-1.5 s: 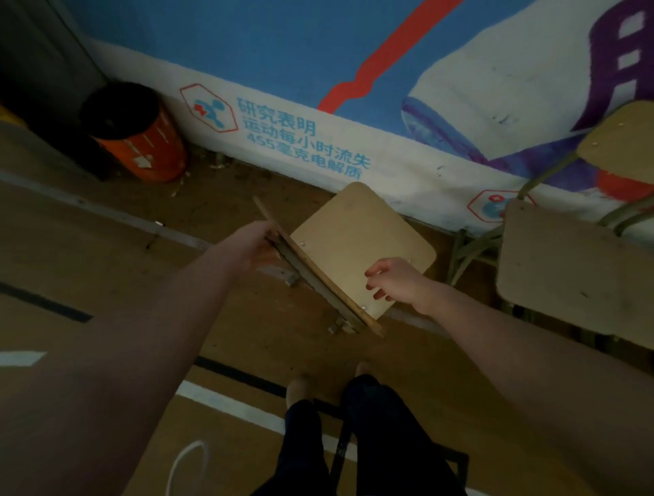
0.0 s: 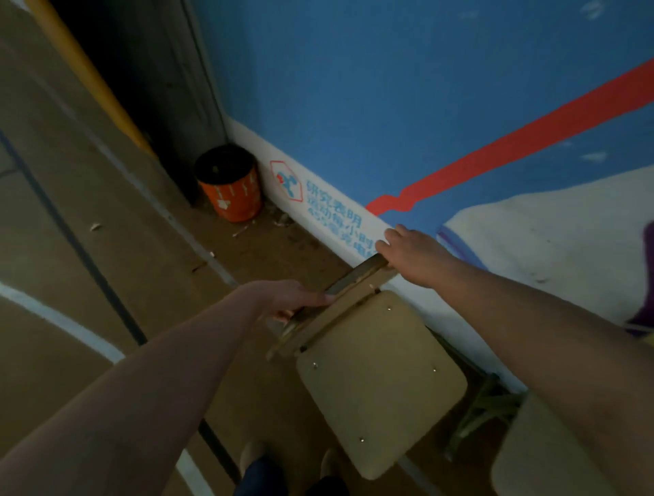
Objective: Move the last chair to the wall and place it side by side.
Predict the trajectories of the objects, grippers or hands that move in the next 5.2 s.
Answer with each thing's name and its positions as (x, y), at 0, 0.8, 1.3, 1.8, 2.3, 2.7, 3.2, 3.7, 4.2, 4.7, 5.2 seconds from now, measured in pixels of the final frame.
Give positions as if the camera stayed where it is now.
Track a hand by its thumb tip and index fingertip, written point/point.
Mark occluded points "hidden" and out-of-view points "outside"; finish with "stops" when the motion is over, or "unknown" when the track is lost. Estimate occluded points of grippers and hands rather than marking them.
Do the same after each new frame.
wooden chair with yellowish seat: (370, 360) (403, 371) (452, 367) (465, 351) (466, 339) (466, 335) (466, 333) (465, 331) (465, 331) (466, 331) (480, 339)
left hand: (339, 300)/(321, 310) (418, 265)/(448, 267) (478, 268)/(497, 275) (484, 250)/(509, 235) (483, 257)/(507, 222) (491, 250)/(508, 218) (492, 252)/(508, 214) (501, 251)/(504, 259) (483, 233)/(472, 254) (476, 232)/(464, 260) (511, 237)/(490, 264)
right hand: (396, 257)/(386, 242) (547, 349)/(550, 339) (612, 350)/(603, 332) (603, 343)/(613, 295) (586, 310)/(610, 271) (581, 305)/(612, 265) (575, 304)/(608, 263) (567, 304)/(561, 304) (574, 284)/(563, 291) (572, 291)/(538, 296) (605, 304)/(564, 312)

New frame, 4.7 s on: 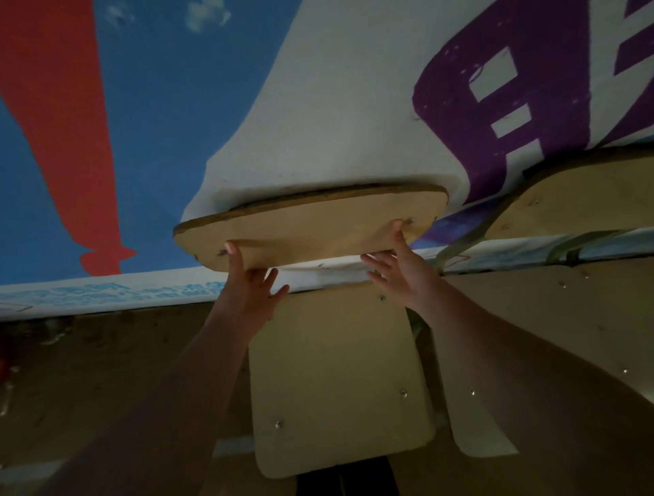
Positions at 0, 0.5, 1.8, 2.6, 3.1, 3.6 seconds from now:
wooden chair with yellowish seat: (333, 343) (353, 336) (343, 322) stops
wooden chair with greyish-beige seat: (542, 312) (542, 312) (542, 312) (542, 312) (547, 320) (552, 327)
left hand: (227, 240)/(262, 262) (271, 222)/(291, 247) (491, 262)/(512, 265) (546, 209)/(546, 238) unknown
right hand: (394, 224)/(368, 240) (435, 218)/(403, 237) (626, 288)/(626, 289) outside/(622, 227) unknown

